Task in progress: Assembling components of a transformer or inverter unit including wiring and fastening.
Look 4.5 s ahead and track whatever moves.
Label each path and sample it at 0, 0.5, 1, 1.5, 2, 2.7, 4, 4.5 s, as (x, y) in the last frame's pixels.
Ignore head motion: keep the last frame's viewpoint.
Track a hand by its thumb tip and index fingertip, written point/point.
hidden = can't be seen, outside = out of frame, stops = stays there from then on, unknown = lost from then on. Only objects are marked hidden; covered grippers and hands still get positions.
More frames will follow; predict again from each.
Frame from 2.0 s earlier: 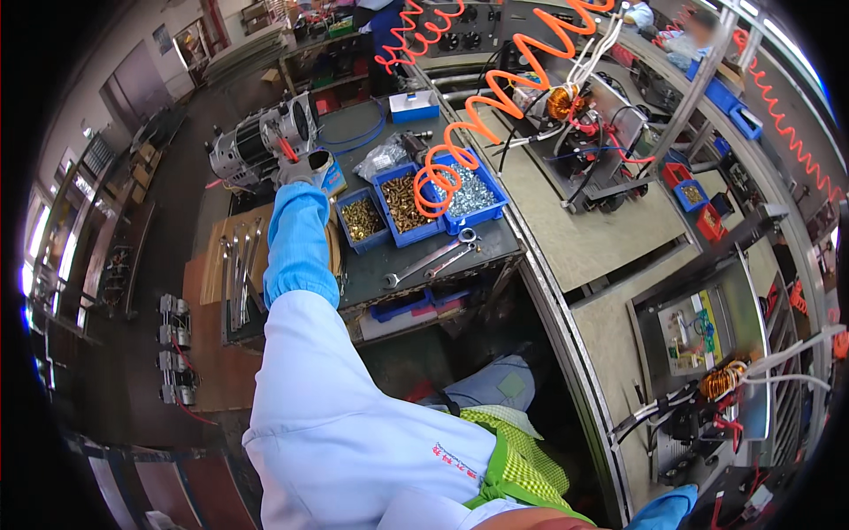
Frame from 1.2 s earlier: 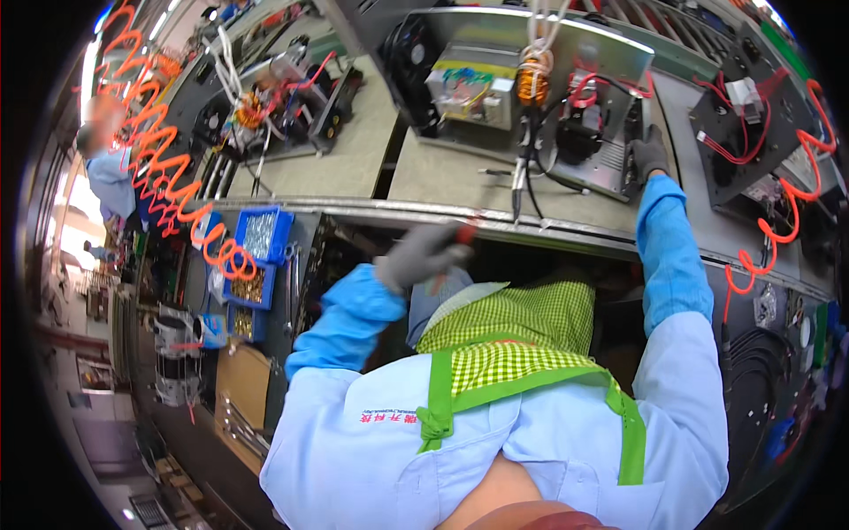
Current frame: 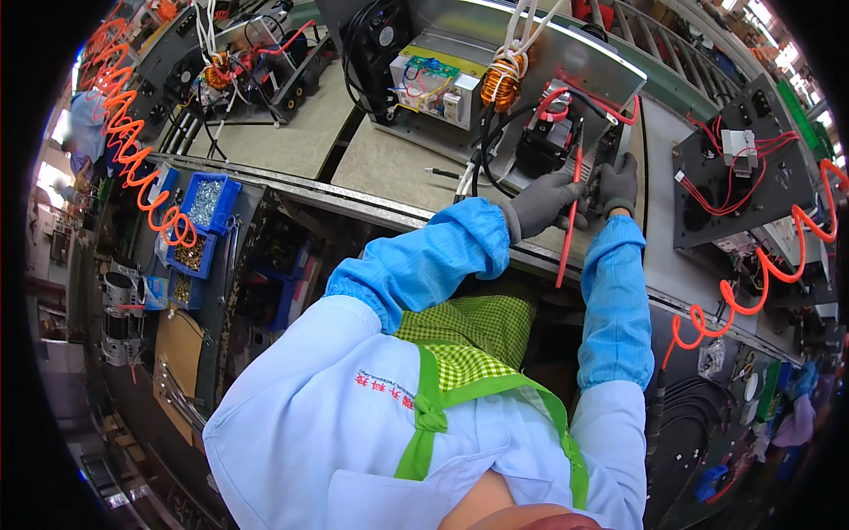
thin red-handled brush: (572, 213) (574, 212) (316, 237) (119, 312) (130, 310) stops
left hand: (582, 186)/(587, 193) (586, 181)/(591, 189) (314, 234)/(324, 217) (114, 309)/(113, 306) (144, 299)/(138, 311) (174, 252)/(171, 249) (194, 252)/(188, 248) (203, 310)/(201, 322)
right hand: (607, 165)/(629, 154) (609, 166)/(629, 154) (623, 161)/(630, 157) (472, 95)/(476, 68) (292, 171)/(270, 156) (299, 236)/(290, 221) (350, 265)/(348, 260) (355, 273)/(352, 274)

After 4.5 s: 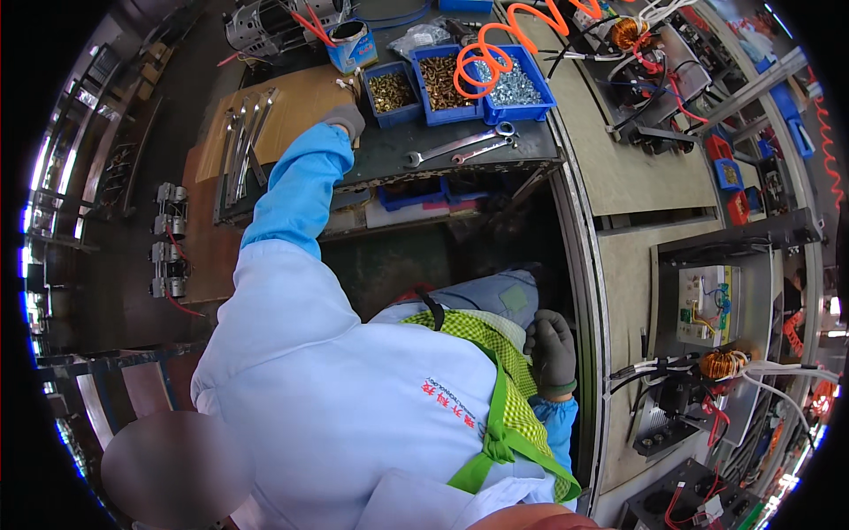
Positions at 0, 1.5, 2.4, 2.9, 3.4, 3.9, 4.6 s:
black wire with white connector: hidden (526, 218) (630, 284) hidden hidden hidden (643, 256)
left hand: (366, 118)/(348, 119) (515, 237)/(514, 233) (353, 134)/(338, 126) (246, 228)/(229, 232) (155, 286)/(141, 309) (191, 151)/(162, 154) outside
right hand: (546, 323)/(540, 317) (494, 304)/(490, 292) (615, 306)/(590, 307) (633, 290)/(615, 290) (641, 285)/(639, 281) (637, 305)/(633, 304) (630, 301)/(627, 300)

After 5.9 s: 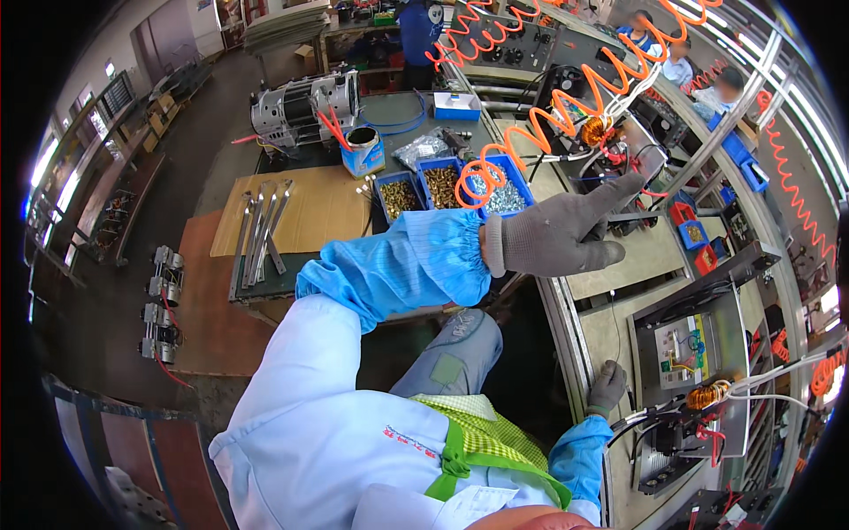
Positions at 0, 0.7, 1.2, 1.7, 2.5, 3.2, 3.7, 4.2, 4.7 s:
black wire with white connector: hidden (367, 219) (367, 219) (361, 218) (336, 214) (335, 219) (336, 218) (307, 179) (338, 225)
black wire with white connector: hidden (368, 214) (368, 214) (364, 226) (348, 215) (354, 221) (361, 228) stops
left hand: (614, 258)/(634, 178) (499, 283)/(495, 240) (358, 244)/(343, 232) (355, 249)/(345, 246) (341, 248)/(334, 249) (345, 257)/(335, 258) (343, 240)/(336, 239) (309, 193)/(316, 198) (322, 241)/(312, 234)

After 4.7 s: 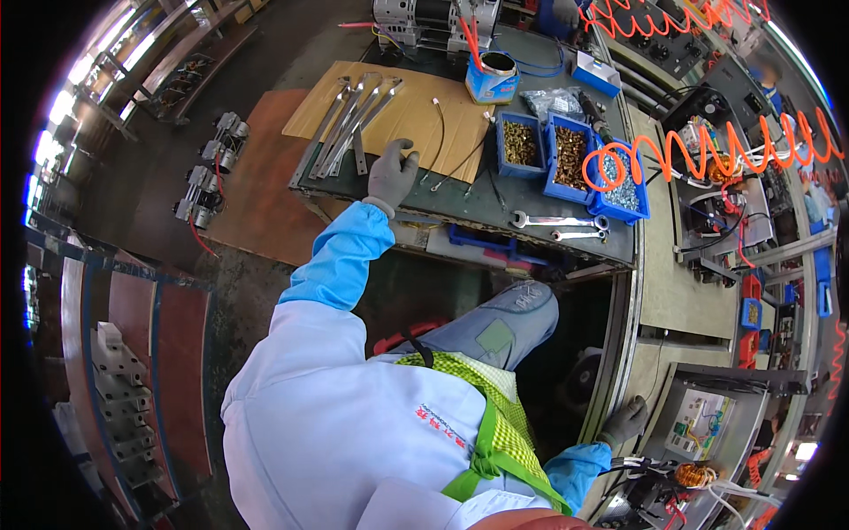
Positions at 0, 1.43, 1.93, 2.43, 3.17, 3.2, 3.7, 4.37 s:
black wire with white connector: (659, 364) (605, 418) (633, 391) (631, 387) (573, 362) (573, 368) (621, 471) hidden
left hand: (418, 157)/(408, 146) (593, 477)/(596, 466) (621, 449)/(623, 445) (604, 438)/(608, 432) (589, 426)/(593, 419) (590, 430)/(594, 422) (628, 517)/(625, 514) outside/(659, 529)
right hand: (640, 400)/(639, 398) (582, 479)/(592, 477) (608, 484)/(631, 466) (608, 451)/(615, 428) (595, 428)/(598, 418) (595, 430)/(599, 421) (617, 521)/(624, 518) outside

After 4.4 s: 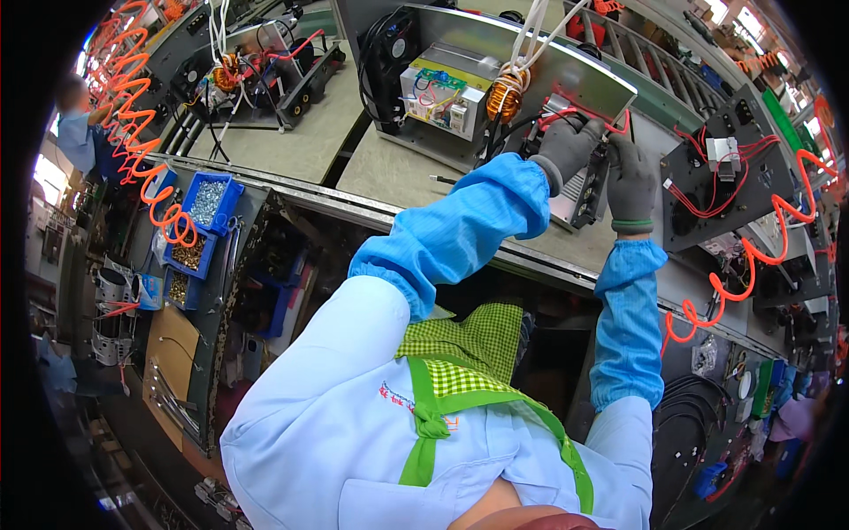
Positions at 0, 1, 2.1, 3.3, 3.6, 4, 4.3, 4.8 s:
black wire with white connector: hidden hidden hidden (600, 157) (604, 147) (605, 144) (605, 136) (612, 135)
left hand: (601, 123)/(600, 138) (590, 166)/(589, 130) (590, 167)/(582, 162) (586, 164)/(580, 162) (588, 168)/(577, 162) (588, 166)/(577, 161) (589, 164)/(578, 161) (571, 140)/(569, 134)
right hand: (615, 151)/(614, 137) (597, 181)/(593, 176) (593, 176)/(594, 170) (600, 175)/(589, 166) (593, 180)/(581, 165) (593, 176)/(580, 161) (593, 171)/(578, 158) (603, 165)/(590, 151)

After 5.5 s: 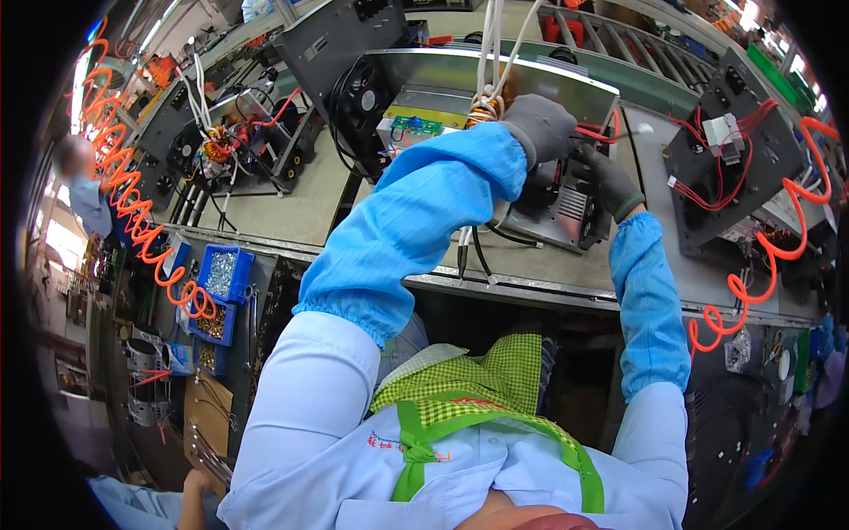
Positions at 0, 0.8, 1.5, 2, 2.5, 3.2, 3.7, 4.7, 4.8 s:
black wire with white connector: (610, 138) (612, 183) (633, 190) (626, 184) (628, 188) (630, 191) (627, 163) (640, 163) (624, 158)
left hand: (569, 143)/(556, 134) (554, 149)/(553, 144) (552, 243)/(536, 228) (549, 193)/(553, 179) (558, 173)/(558, 165) (576, 173)/(567, 169) (585, 171)/(579, 169) (603, 175)/(602, 170) (587, 173)/(586, 167)
right hand: (590, 143)/(574, 149) (578, 162)/(558, 162) (578, 171)/(563, 168) (580, 168)/(565, 168) (581, 167)/(566, 166) (585, 165)/(572, 163) (588, 168)/(578, 160) (691, 430)/(715, 407) (694, 420)/(720, 389)

